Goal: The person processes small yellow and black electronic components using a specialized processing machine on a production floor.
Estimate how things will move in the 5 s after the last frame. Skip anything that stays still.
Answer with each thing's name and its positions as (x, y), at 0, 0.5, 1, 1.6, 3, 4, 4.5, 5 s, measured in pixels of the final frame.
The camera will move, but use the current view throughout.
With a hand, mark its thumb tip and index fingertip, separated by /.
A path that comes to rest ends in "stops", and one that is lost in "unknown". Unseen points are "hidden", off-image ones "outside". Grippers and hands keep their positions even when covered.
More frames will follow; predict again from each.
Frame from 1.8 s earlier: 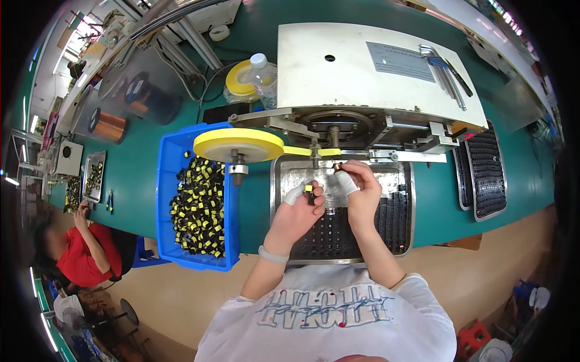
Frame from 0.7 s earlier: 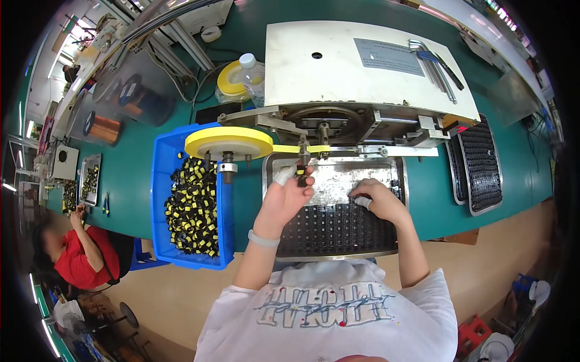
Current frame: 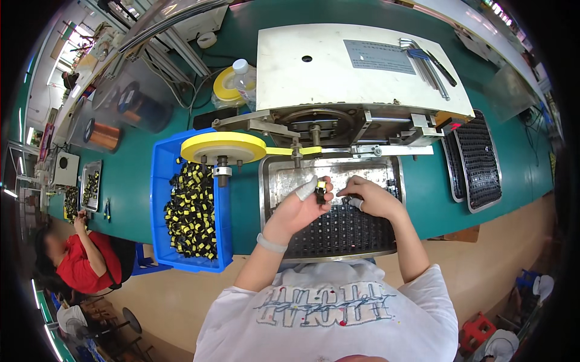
bunch of yellow-taped black components: (321, 195) (292, 201) (285, 200) (287, 192) (293, 202) (313, 195) (286, 206) (284, 206)
small black coil component 1: (321, 185) (290, 193) (284, 194) hidden hidden hidden hidden hidden
small black coil component 2: (345, 198) (330, 179) (320, 158) (315, 155) hidden hidden hidden hidden
small black coil component 3: hidden hidden (312, 171) (324, 179) (321, 156) (318, 182) hidden hidden
small black coil component 4: hidden hidden hidden hidden hidden (357, 188) (321, 165) (325, 156)
left hand: (312, 180)/(326, 179) (283, 190)/(296, 188) (278, 191)/(289, 190) (279, 179)/(289, 178) (282, 190)/(297, 182) (310, 178)/(320, 177) (273, 186)/(279, 198) (273, 187)/(285, 185)
right hand: (353, 203)/(344, 195) (335, 186)/(336, 180) (319, 167)/(322, 163) (329, 181)/(326, 175) (325, 176)/(330, 162) (362, 190)/(360, 187) (325, 171)/(327, 163) (323, 175)/(331, 159)

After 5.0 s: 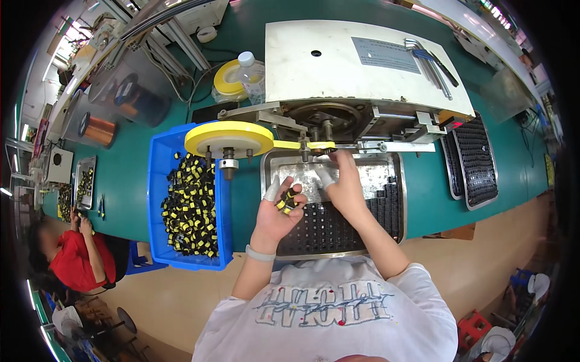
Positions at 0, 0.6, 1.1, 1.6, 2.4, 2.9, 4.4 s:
bunch of yellow-taped black components: (287, 202) (313, 174) (305, 198) (284, 210) (302, 177) (315, 169) (293, 203)
small black coil component 4: (329, 152) (321, 155) (310, 184) hidden hidden hidden hidden
small black coil component 5: hidden (351, 185) (331, 164) (326, 151) (316, 152) (316, 151) hidden
left hand: (276, 182)/(288, 181) (305, 153)/(323, 152) (302, 186)/(316, 181) (276, 192)/(285, 195) (296, 160)/(310, 155) (307, 150)/(326, 147) (287, 189)/(300, 188)
right hand: (327, 170)/(335, 154) (355, 192)/(357, 185) (338, 175)/(337, 162) (327, 161)/(328, 152) (374, 187)/(396, 175) (371, 191)/(383, 179) (318, 172)/(326, 157)

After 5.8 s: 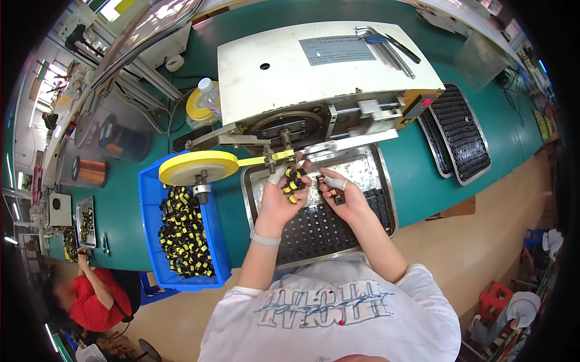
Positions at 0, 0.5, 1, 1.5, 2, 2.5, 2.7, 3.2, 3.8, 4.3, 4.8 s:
bunch of yellow-taped black components: (293, 184) (261, 226) (183, 256) (166, 242) hidden hidden hidden hidden hidden hidden hidden
small black coil component 7: (322, 180) (305, 173) (293, 162) (293, 157) (293, 157) (294, 165) (280, 196) (256, 214) (251, 217) stops
small black coil component 8: (338, 199) (319, 196) (315, 196) (312, 196) (322, 193) (333, 189) (321, 190) (302, 173) (299, 160) (301, 165) (299, 165)
left hand: (285, 166)/(297, 159) (249, 213)/(263, 211) (166, 249)/(170, 240) (150, 244)/(153, 232) (194, 217)/(196, 203) (284, 168)/(294, 161) (273, 195)/(281, 186) (251, 215)/(255, 209) (248, 216)/(252, 212) stops
right hand: (329, 177)/(320, 171) (313, 171)/(309, 167) (298, 173)/(303, 168) (303, 174)/(299, 175) (317, 193)/(308, 185) (335, 192)/(327, 181) (322, 194)/(319, 184) (299, 181)/(301, 168) (305, 174)/(298, 169) (310, 179)/(305, 179) (309, 179)/(304, 179)

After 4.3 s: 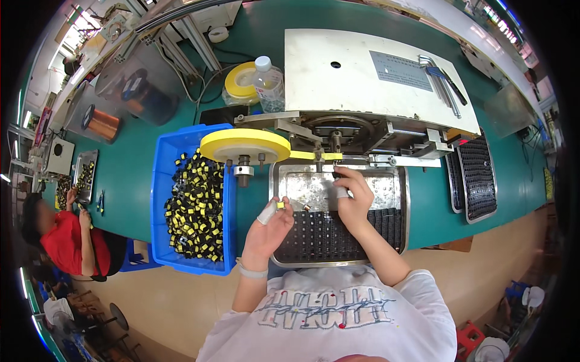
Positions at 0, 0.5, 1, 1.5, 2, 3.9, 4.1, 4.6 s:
small black coil component 7: (280, 205) (278, 208) (283, 207) (286, 213) (329, 201) hidden hidden (322, 178)
small black coil component 8: (336, 169) (335, 169) (333, 168) (332, 168) (330, 184) (340, 161) (342, 160) (332, 162)
small black coil component 9: hidden hidden hidden hidden hidden hidden (339, 183) (353, 187)
left hand: (270, 204)/(276, 201) (269, 207)/(274, 203) (273, 207)/(278, 203) (276, 209)/(281, 205) (319, 190)/(329, 182) (287, 214)/(287, 208) (290, 211)/(291, 205) (313, 169)/(324, 166)
right hand: (342, 185)/(338, 183) (341, 185)/(338, 184) (336, 178)/(339, 180) (338, 177)/(342, 178) (340, 190)/(340, 188) (337, 170)/(342, 161) (331, 184)/(339, 168) (352, 194)/(351, 185)

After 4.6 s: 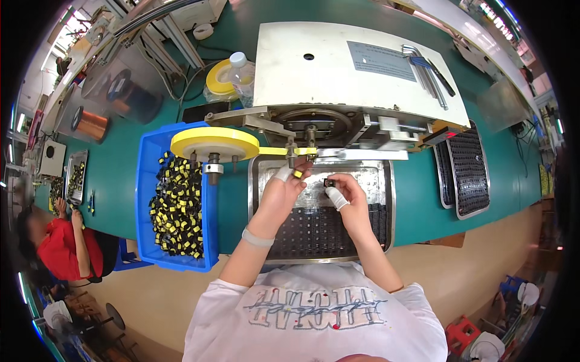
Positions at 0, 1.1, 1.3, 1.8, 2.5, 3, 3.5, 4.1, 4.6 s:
small black coil component 8: (310, 157) (236, 219) hidden hidden hidden hidden hidden hidden hidden
small black coil component 9: (329, 183) (311, 158) stops
small black coil component 10: hidden hidden hidden (330, 186) (383, 201) (386, 230) (378, 220) (373, 202) (340, 174)
left hand: (290, 165)/(303, 162) (230, 214)/(239, 213) (232, 215)/(234, 212) (228, 214)/(229, 210) (222, 200)/(227, 198) (229, 210)/(233, 205) (225, 215)/(232, 211) (272, 160)/(276, 164) (298, 149)/(312, 148)
right hand: (331, 189)/(330, 180) (314, 165)/(315, 158) (318, 174)/(320, 162) (332, 195)/(332, 182) (380, 209)/(384, 203) (383, 238)/(386, 228) (384, 221)/(379, 220) (379, 207)/(379, 204) (346, 183)/(346, 176)

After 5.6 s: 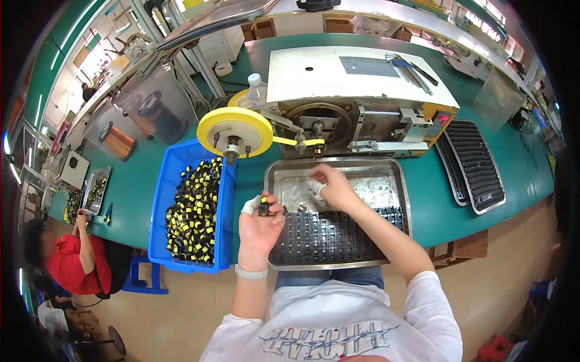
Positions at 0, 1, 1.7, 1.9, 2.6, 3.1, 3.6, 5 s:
small black coil component 10: (318, 151) (309, 186) hidden hidden hidden hidden hidden hidden
small black coil component 11: hidden (337, 169) (319, 151) stops
rows of black components: (336, 236) (336, 236) (336, 236) (336, 236) (336, 226) (331, 189) (338, 197) (330, 194)
left hand: (259, 197)/(265, 195) (301, 185)/(312, 177) (186, 211)/(174, 198) (285, 250)/(277, 213) (311, 255)/(313, 221) (310, 213)/(311, 182) (331, 232)/(334, 201) (364, 302)/(374, 285)
right hand: (314, 180)/(313, 172) (342, 166)/(335, 166) (325, 161)/(322, 151) (329, 180)/(333, 156) (353, 247)/(351, 210) (351, 207)/(348, 173) (339, 227)/(337, 194) (381, 211)/(391, 183)

